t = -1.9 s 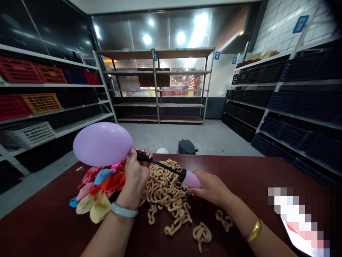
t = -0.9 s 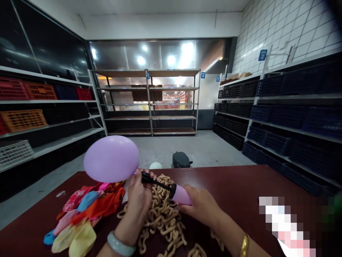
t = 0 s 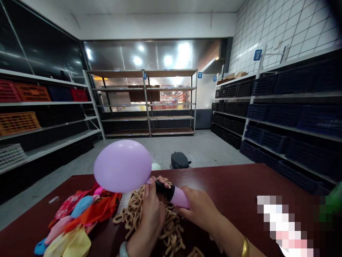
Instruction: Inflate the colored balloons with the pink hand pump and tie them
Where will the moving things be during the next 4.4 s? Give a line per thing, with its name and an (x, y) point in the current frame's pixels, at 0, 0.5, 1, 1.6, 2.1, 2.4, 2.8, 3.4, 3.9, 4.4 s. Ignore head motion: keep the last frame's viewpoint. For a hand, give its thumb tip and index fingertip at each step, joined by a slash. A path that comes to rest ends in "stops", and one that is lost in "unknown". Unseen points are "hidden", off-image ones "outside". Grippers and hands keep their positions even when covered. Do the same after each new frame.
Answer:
light purple balloon: (123, 166) (85, 165) (100, 168) (114, 168) (71, 167) (84, 169) (123, 168) (80, 168) (93, 166) (124, 166)
left hand: (156, 177)/(156, 180) (127, 166)/(127, 171) (138, 171)/(139, 175) (153, 176)/(154, 180) (120, 166)/(121, 171) (129, 170)/(130, 173) (157, 179)/(158, 181) (128, 167)/(128, 171) (132, 168)/(133, 173) (159, 178)/(160, 180)

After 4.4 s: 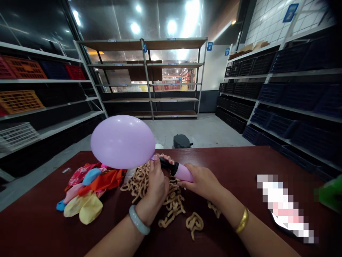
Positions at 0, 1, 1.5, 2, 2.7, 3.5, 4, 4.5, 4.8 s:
light purple balloon: (123, 142) (103, 139) (124, 138) (127, 141) (122, 140) (132, 133) (120, 137) (183, 140) (201, 131)
pink hand pump: (183, 172) (183, 170) (183, 172) (184, 171) (184, 174) (187, 176) (204, 169) (218, 177) (218, 177)
left hand: (160, 155)/(161, 157) (143, 148)/(144, 152) (160, 154)/(163, 157) (161, 156)/(164, 157) (157, 153)/(158, 154) (152, 150)/(153, 154) (150, 151)/(151, 153) (187, 173)/(186, 183) (188, 172)/(188, 178)
right hand: (181, 183)/(184, 170) (182, 183)/(185, 170) (180, 184)/(183, 171) (184, 179)/(179, 162) (184, 181)/(176, 165) (186, 182)/(179, 166) (205, 172)/(198, 161) (181, 175)/(179, 183) (190, 167)/(187, 169)

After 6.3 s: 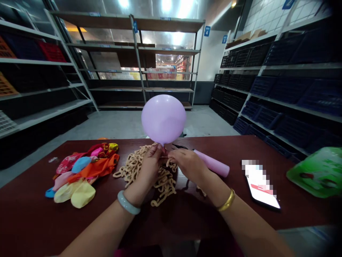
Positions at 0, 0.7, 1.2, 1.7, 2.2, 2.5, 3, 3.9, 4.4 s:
light purple balloon: (164, 119) (166, 125) (168, 116) (172, 106) (158, 112) (174, 122) (168, 124) (162, 125) (170, 122)
tan elastic band: (171, 163) (163, 145) (156, 154) (162, 145) (164, 145) (162, 148) (163, 154) (168, 152) (165, 151)
left hand: (163, 146)/(164, 151) (164, 147)/(164, 150) (154, 143)/(153, 148) (166, 145)/(160, 145) (166, 140)/(165, 146) (166, 144)/(168, 147) (166, 148)/(169, 151) (167, 150)/(174, 150) (166, 148)/(169, 147)
right hand: (173, 157)/(167, 158) (162, 140)/(157, 138) (157, 152)/(160, 161) unknown

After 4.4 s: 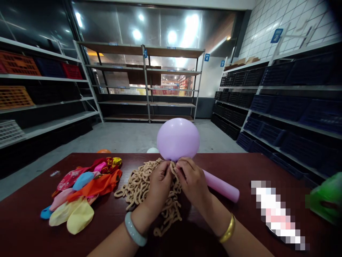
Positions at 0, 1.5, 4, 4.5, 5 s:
light purple balloon: (178, 139) (165, 139) hidden hidden hidden
orange balloon: (111, 178) (111, 178) (111, 178) (115, 178) (152, 149)
left hand: (173, 166)/(177, 166) (173, 169)/(176, 170) (158, 167)/(162, 164) (152, 163)/(157, 160) (136, 151)/(144, 148)
right hand: (177, 167)/(175, 167) (179, 163)/(182, 167) unknown

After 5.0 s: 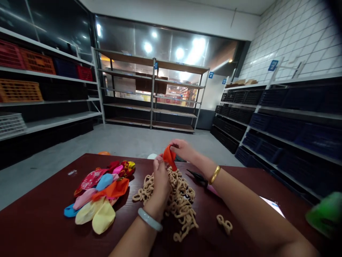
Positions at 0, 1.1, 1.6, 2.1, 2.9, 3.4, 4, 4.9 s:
pink hand pump: (212, 188) (221, 192) (201, 183) (200, 184) (204, 183) (193, 179) (196, 180) (203, 181)
orange balloon: (169, 156) (166, 160) (158, 160) (164, 164) (169, 169) (153, 162) (146, 153) (132, 151)
left hand: (161, 156)/(165, 155) (170, 158)/(172, 154) (166, 157)/(166, 152) (177, 159)/(175, 155) (186, 166)/(184, 166) (166, 156)/(166, 159) (168, 159)/(168, 159) (165, 154)/(164, 157)
right hand: (173, 148)/(170, 150) (211, 180)/(208, 168) (201, 189)/(198, 175) (200, 191)/(198, 178) (199, 189)/(198, 175) (199, 191)/(195, 172) (202, 191)/(197, 172) (200, 189)/(203, 183)

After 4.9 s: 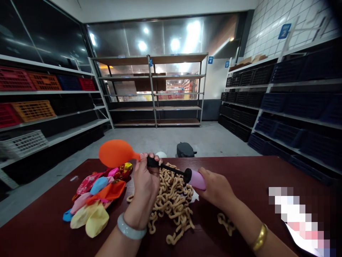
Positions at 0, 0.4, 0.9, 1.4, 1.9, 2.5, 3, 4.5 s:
pink hand pump: (194, 178) (190, 182) (192, 179) (191, 183) (190, 182) (193, 181) (191, 183) (186, 186)
orange balloon: (116, 153) (139, 158) (110, 151) (138, 154) (136, 152) (115, 149) (142, 156) (124, 141)
left hand: (147, 153)/(147, 157) (168, 163)/(169, 166) (136, 149)/(137, 153) (166, 161)/(167, 164) (163, 159)/(163, 163) (144, 150)/(144, 154) (170, 162)/(171, 165) (149, 152)/(149, 158)
right hand: (195, 186)/(199, 179) (189, 190)/(195, 183) (194, 187)/(199, 180) (191, 191)/(196, 184) (190, 191)/(191, 180) (193, 190)/(195, 181) (191, 191)/(193, 183) (187, 201)/(187, 189)

